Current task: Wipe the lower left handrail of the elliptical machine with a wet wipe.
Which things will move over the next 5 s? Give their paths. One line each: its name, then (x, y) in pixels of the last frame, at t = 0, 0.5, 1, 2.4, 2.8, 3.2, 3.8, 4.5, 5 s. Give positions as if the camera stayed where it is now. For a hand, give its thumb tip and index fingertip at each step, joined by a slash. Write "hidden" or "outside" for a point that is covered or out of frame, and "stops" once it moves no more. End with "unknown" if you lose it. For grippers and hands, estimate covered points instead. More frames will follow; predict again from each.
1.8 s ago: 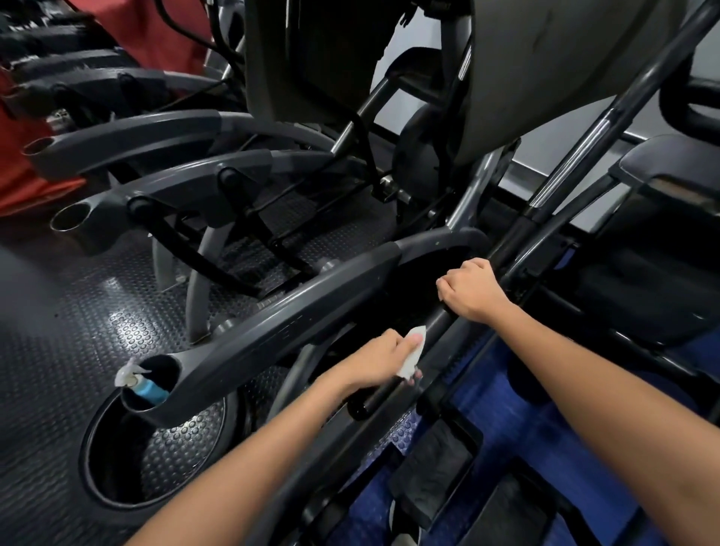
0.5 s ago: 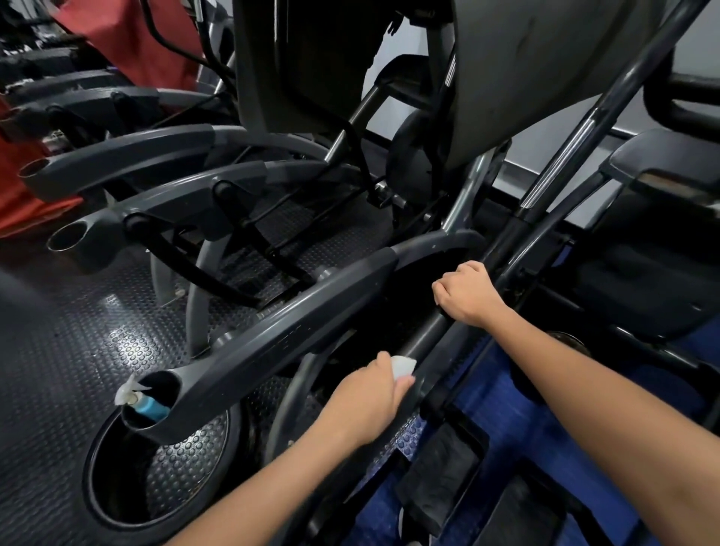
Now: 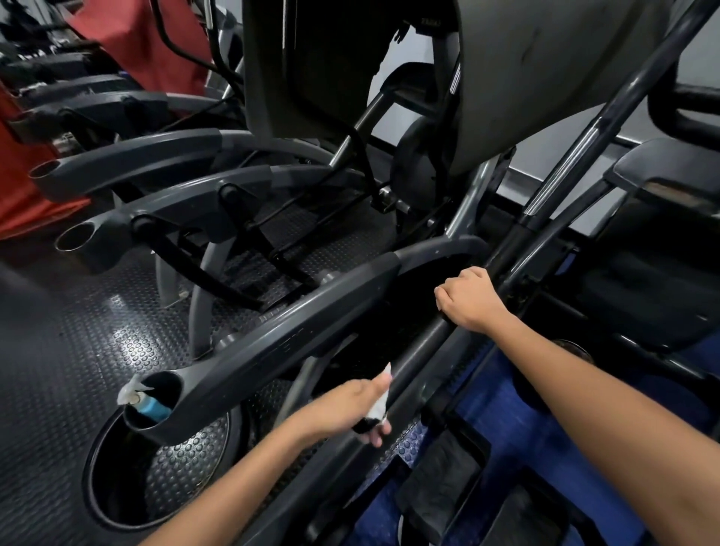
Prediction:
white wet wipe: (380, 396) (408, 363) (411, 361) (407, 365) (406, 364) (415, 357) (404, 361) stops
left hand: (393, 372)/(388, 416) (422, 336)/(420, 382) (421, 370)/(393, 367) (419, 375)/(392, 373) (418, 335)/(421, 386) (427, 367)/(402, 366) (419, 364)/(397, 382) (418, 354)/(401, 384) (423, 334)/(421, 382)

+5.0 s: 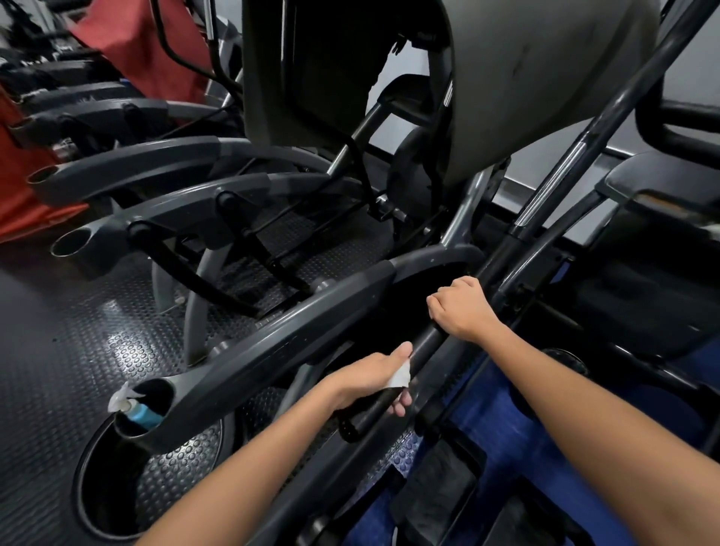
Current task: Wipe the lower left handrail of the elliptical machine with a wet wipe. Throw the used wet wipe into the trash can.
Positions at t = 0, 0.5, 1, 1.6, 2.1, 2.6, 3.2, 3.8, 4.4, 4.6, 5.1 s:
white wet wipe: (399, 374) (368, 405) (413, 314) (596, 218) outside outside outside outside (668, 313) (631, 340) (579, 374)
left hand: (415, 343)/(412, 391) (385, 409)/(354, 419) (429, 301)/(398, 312) (587, 219)/(577, 222) outside outside outside (702, 229)/(691, 218) (623, 298)/(612, 287) (590, 326)/(581, 316) (562, 357)/(557, 350)
right hand: (436, 294)/(440, 314) (437, 294)/(443, 315) (452, 272)/(443, 280) (637, 248)/(626, 236) (717, 240)/outside outside outside outside (683, 316)/(675, 315) (643, 344)/(641, 346) (586, 374)/(585, 376)

